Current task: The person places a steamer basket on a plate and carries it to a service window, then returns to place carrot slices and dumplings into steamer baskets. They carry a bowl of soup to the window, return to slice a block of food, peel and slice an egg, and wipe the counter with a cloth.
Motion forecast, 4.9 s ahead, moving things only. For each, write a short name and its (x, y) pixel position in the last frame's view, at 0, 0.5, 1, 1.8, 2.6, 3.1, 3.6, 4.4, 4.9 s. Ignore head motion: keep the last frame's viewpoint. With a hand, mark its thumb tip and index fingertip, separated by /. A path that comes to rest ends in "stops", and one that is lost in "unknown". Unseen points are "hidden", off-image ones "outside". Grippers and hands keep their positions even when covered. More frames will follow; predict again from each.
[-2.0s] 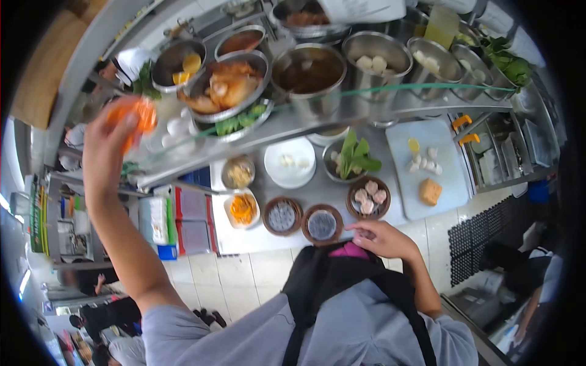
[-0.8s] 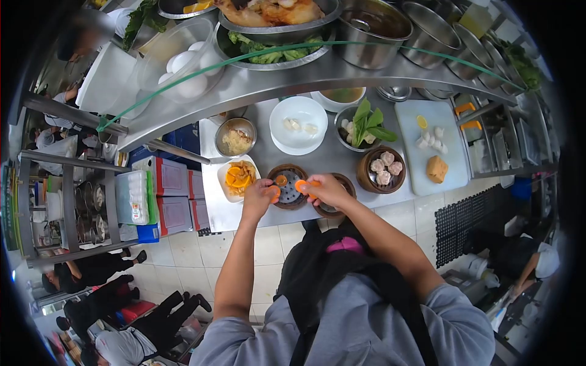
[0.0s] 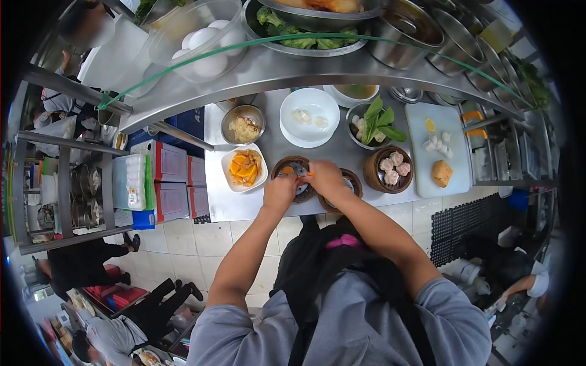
bunch of carrot slices: (309, 175) (352, 198) (361, 206) (350, 192) (357, 193) (362, 194) (362, 191) outside hidden
left hand: (298, 179)/(293, 177) (347, 187)/(347, 182) (337, 183)/(333, 177) (330, 193)/(328, 189) (321, 188)/(321, 182) (329, 193)/(329, 187) (368, 200)/(365, 180) outside (465, 186)/(462, 180)
right hand: (305, 178)/(314, 171) (348, 176)/(341, 186) (363, 208)/(358, 195) (349, 194)/(349, 191) (336, 193)/(335, 188) (356, 199)/(356, 194) (372, 162)/(359, 173) (435, 192)/(418, 177) (456, 159)/(458, 152)

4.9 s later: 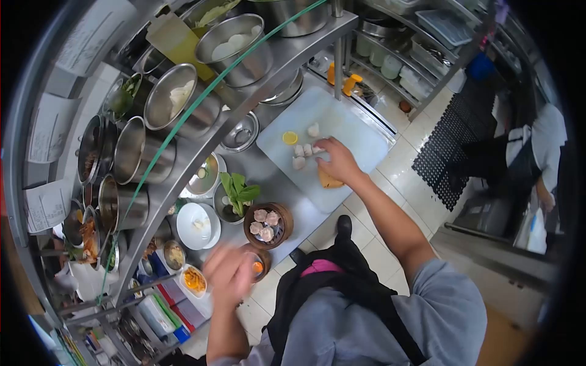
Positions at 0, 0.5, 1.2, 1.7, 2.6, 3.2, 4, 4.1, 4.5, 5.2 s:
white dumpling: hidden (289, 171) (210, 270) stops
white dumpling: (317, 149) (299, 144) (245, 245) (213, 290) (212, 283) (217, 281) stops
white dumpling: hidden hidden hidden (287, 151) (219, 272) stops
white dumpling: hidden hidden hidden hidden hidden hidden (331, 142) (331, 142) (313, 180) (244, 259)
white dumpling: hidden hidden hidden hidden hidden hidden hidden hidden (335, 173) (291, 242)
left hand: (244, 257)/(243, 250) (289, 172)/(277, 167) (209, 278)/(203, 270) (218, 291)/(207, 284) (209, 281)/(200, 275) (220, 283)/(205, 277) (322, 146)/(318, 138) (323, 147)/(317, 140) (242, 263)/(230, 257) (238, 299)/(224, 291)
right hand: (321, 157)/(318, 147) (300, 147)/(292, 138) (247, 258)/(241, 244) (283, 162)/(277, 147) (219, 279)/(211, 269) (239, 215)/(235, 206) (333, 145)/(330, 130) (329, 148)/(328, 134) (310, 192)/(296, 175) (249, 271)/(238, 260)

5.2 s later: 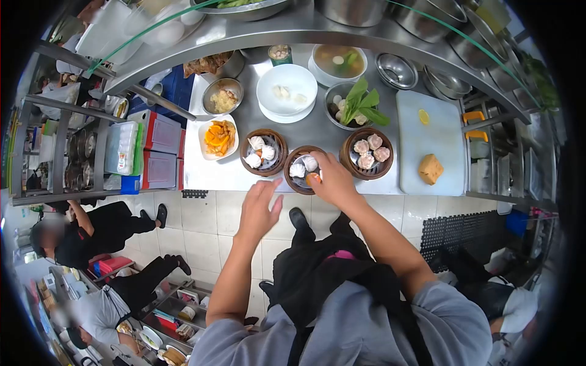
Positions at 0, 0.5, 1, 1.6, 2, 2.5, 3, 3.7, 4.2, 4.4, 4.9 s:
white bowl of soup: (338, 63) (338, 63) (338, 63) (338, 63) (336, 74) (342, 64) (353, 62) (332, 165) (237, 260) (206, 272) (161, 289)
white dumpling: (376, 187) (317, 197) (314, 179) (311, 181) (311, 181) (311, 181) (311, 181) hidden hidden hidden hidden
left hand: (283, 198)/(282, 176) (317, 208)/(320, 184) (316, 181)/(321, 171) (325, 65)/(321, 67) (319, 36)/(309, 38) (321, 36)/(312, 37) (326, 60)/(319, 48) (279, 182)/(281, 167) (209, 290)/(208, 273) (189, 299)/(187, 286) (159, 311)/(159, 302)
right hand: (316, 178)/(315, 158) (320, 203)/(324, 174) (361, 203)/(359, 192) (402, 99)/(396, 95) (361, 61)/(355, 65) (369, 52)/(361, 51) (384, 50)/(377, 48) (370, 136)/(350, 130) (242, 229)/(232, 224) (201, 250)/(195, 243) (144, 273)/(145, 267)

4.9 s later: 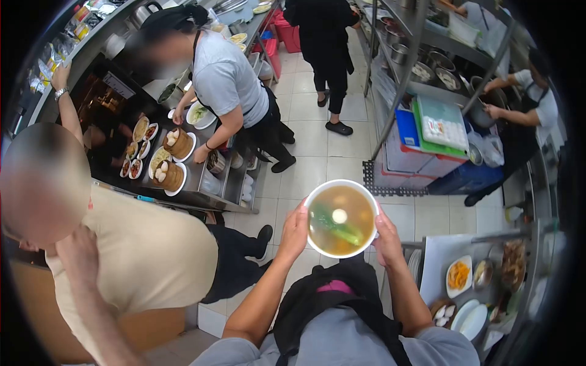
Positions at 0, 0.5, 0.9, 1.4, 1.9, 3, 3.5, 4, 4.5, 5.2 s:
white bowl of soup: (341, 219) (285, 173) (251, 173) (232, 181) (223, 192) (199, 185) (200, 179) (197, 165) (191, 155) hidden
left hand: (303, 207)/(309, 198) (250, 176)/(256, 177) (221, 177)/(229, 178) (205, 186)/(210, 187) (197, 200)/(203, 199) (168, 187)/(172, 191) unknown
right hand: (378, 214)/(373, 199) (305, 140)/(298, 136) (261, 139)/(255, 137) (235, 146)/(230, 146) (219, 157)/(215, 158) (191, 156)/(190, 157) (190, 149)/(191, 151) (187, 137)/(188, 140) (226, 147)/(225, 153) (278, 284)/(275, 282)

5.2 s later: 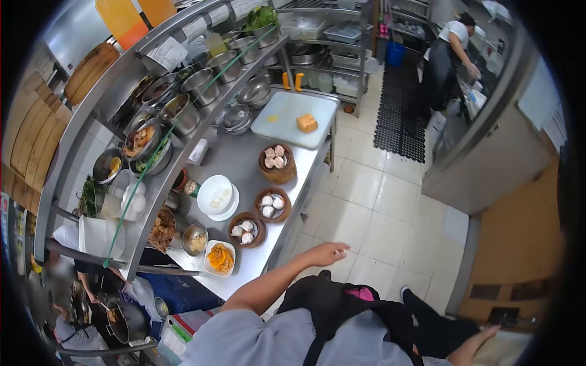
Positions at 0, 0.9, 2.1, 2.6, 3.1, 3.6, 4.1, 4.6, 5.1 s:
bamboo steamer basket for white dumplings: (245, 231) (245, 231) (245, 231) (243, 237) (265, 207) (266, 201) (254, 179) (255, 168) (255, 168)
bamboo steamer basket for white dumplings: (272, 206) (272, 206) (272, 206) (272, 206) (272, 206) (274, 206) (262, 185) (263, 180) (263, 180)
bamboo steamer stack with pink siu mai: (277, 162) (277, 162) (277, 162) (277, 162) (277, 162) (265, 144) (227, 149) stops
white dumpling: (237, 231) (237, 231) (237, 231) (244, 248) (260, 217) (260, 210) (247, 185) (245, 166) (245, 166)
white dumpling: (247, 238) (247, 238) hidden (248, 235) (270, 206) (271, 200) (258, 177) (256, 166) (256, 166)
white dumpling: (247, 225) (247, 225) (247, 225) (237, 241) (260, 206) (262, 200) (250, 174) (249, 158) (249, 158)
left hand: (343, 253)/(347, 245) (302, 129)/(295, 128) (271, 178)/(268, 188) (249, 246)/(252, 254) (267, 220)/(262, 225) (264, 209)/(260, 216) (247, 187)/(246, 193) (217, 131)/(212, 133) (207, 121)/(203, 125)
right hand: (386, 305)/(388, 308) (314, 118)/(306, 103) (300, 84)/(297, 82) (308, 120)/(301, 119) (271, 182)/(269, 188) (274, 132)/(273, 133) (229, 138)/(229, 137) (247, 106)/(252, 110) (246, 111)/(250, 113)

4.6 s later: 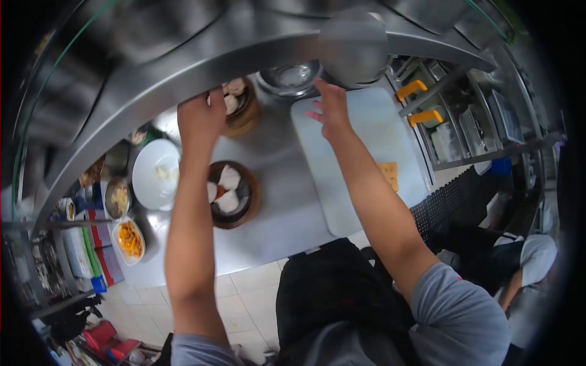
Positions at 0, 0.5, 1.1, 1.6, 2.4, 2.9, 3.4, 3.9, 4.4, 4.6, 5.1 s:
bamboo steamer basket for white dumplings: (228, 192) (228, 192) (228, 192) (228, 192) (228, 192) (228, 191) (229, 103) (267, 83) stops
bamboo steamer basket for white dumplings: (237, 199) (237, 199) (237, 199) (237, 199) (237, 199) (242, 194) (243, 112) (267, 96) stops
bamboo steamer stack with pink siu mai: (235, 103) (235, 103) (235, 103) (241, 77) hidden hidden hidden hidden hidden hidden hidden
white dumpling: (211, 192) (211, 192) (211, 192) (211, 192) (211, 192) (211, 186) (216, 90) hidden hidden hidden hidden
white dumpling: (227, 202) (227, 202) (227, 202) (227, 202) (227, 202) (228, 199) (224, 103) hidden hidden hidden hidden
white dumpling: (230, 178) (230, 178) (230, 178) (230, 178) (230, 178) (231, 176) (233, 87) hidden hidden hidden hidden
small empty steel mixing bowl: (289, 75) (292, 67) (295, 73) (308, 68) (316, 71) stops
orange-handled knife: (425, 117) (425, 117) (425, 117) (425, 117) (425, 117) (425, 117) (425, 117) (425, 117) (424, 118) (418, 117) (408, 272)
left hand: (217, 85)/(210, 79) (248, 35)/(239, 36) (198, 103)/(195, 109) (223, 70)/(229, 74) (231, 71)/(224, 77) (209, 209)/(210, 200) (208, 108)/(213, 103) (264, 114)/(263, 108) (417, 162)/(415, 150) (436, 154)/(432, 159) (425, 251)/(417, 249)
right hand: (316, 77)/(322, 84) (310, 79)/(314, 86) (309, 84)/(307, 90) (318, 88)/(318, 92) (353, 118)/(352, 117) (389, 179)/(385, 174) (402, 216)/(399, 212) (428, 163)/(430, 154) (429, 134)/(437, 123) (424, 116)/(425, 109) (449, 219)/(453, 200)

